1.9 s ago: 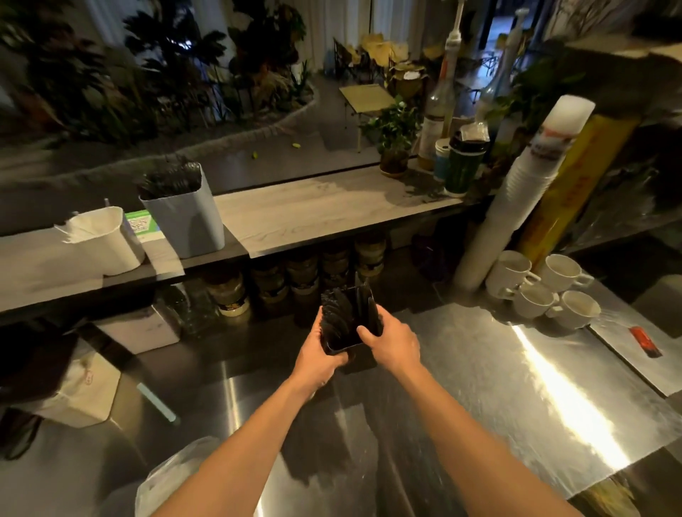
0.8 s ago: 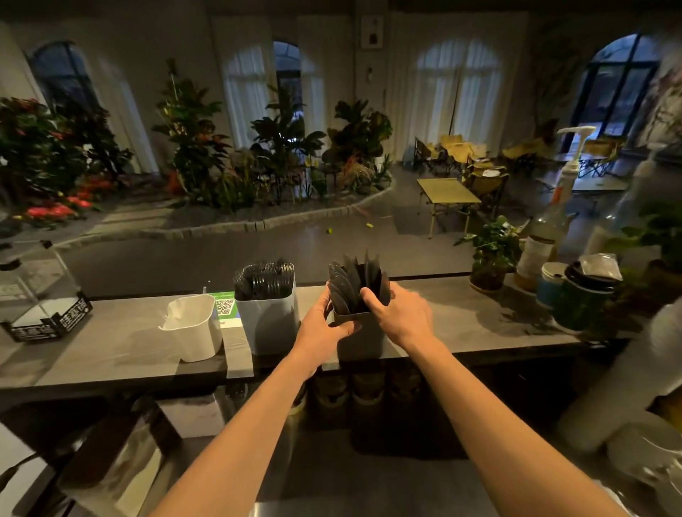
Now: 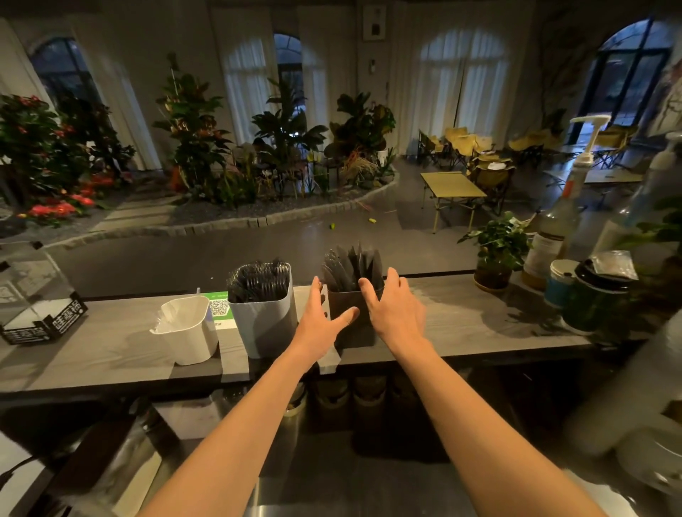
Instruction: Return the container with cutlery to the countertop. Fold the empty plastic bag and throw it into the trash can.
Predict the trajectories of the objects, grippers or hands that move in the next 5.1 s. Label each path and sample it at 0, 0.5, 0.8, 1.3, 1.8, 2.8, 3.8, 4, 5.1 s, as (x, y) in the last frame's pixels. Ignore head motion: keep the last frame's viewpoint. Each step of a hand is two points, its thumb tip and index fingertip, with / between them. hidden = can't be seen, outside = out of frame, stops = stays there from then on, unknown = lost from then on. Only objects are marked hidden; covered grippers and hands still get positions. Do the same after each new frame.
dark cutlery container with black cutlery: (353, 305) (348, 323) stops
left hand: (357, 306)/(319, 275) (323, 465)/(309, 427) outside outside outside outside outside outside outside
right hand: (365, 277)/(392, 266) (348, 425)/(346, 423) outside outside outside outside outside outside outside

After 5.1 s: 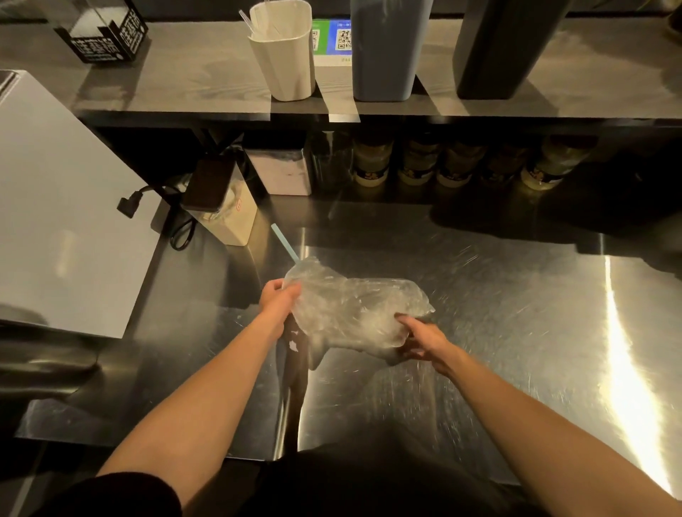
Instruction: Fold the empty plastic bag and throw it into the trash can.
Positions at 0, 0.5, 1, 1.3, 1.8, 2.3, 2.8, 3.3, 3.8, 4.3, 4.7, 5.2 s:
clear plastic bag: (354, 309) (365, 282) (352, 304) (340, 299) (351, 305) (352, 307) (358, 289) (362, 306) (359, 306) (353, 308) stops
left hand: (300, 285)/(290, 285) (339, 326)/(351, 289) (323, 336)/(325, 331) (316, 360)/(322, 313) (311, 305)/(310, 329) (313, 293)/(309, 299) (329, 312)/(334, 279) (332, 332)/(345, 321) (332, 299)/(333, 306) (341, 305)/(332, 283) (338, 335)/(348, 313) (336, 306)/(331, 290)
right hand: (395, 322)/(398, 329) (375, 330)/(368, 342) (396, 379)/(379, 323) (386, 344)/(373, 316) (385, 296)/(379, 309) (379, 290)/(395, 291) (386, 308)/(392, 296) (387, 358)/(379, 324) (383, 297)/(389, 301) (370, 322)/(369, 303) (366, 358)/(363, 319) (372, 302)/(377, 297)

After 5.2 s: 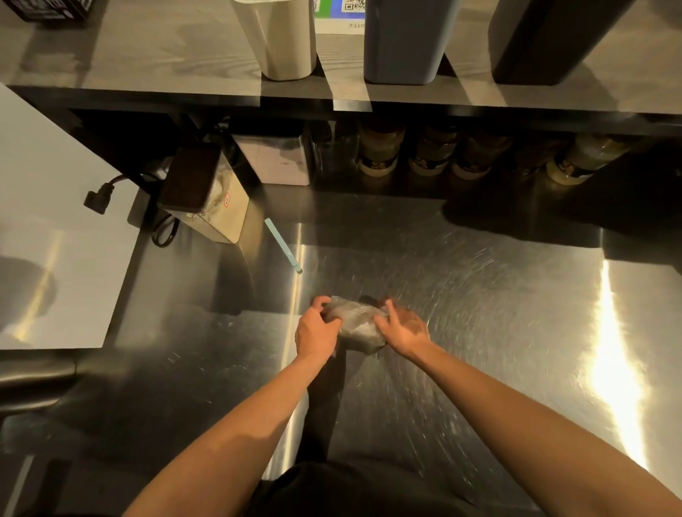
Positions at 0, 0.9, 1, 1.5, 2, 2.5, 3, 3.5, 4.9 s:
clear plastic bag: (356, 323) (356, 341) (356, 344) (354, 345) (348, 332) (363, 343) (415, 354) (530, 436) outside
left hand: (338, 317)/(332, 299) (344, 365)/(353, 337) (348, 354)/(349, 339) (341, 338)/(339, 323) (340, 336)/(338, 327) (381, 351)/(368, 337) (409, 368)/(411, 357) (534, 449)/(524, 441) outside
right hand: (377, 313)/(382, 305) (365, 357)/(368, 351) (368, 341)/(370, 348) (356, 345)/(358, 334) (344, 334)/(351, 330) (365, 362)/(372, 345) (421, 374)/(425, 376) (535, 468)/(544, 474) outside

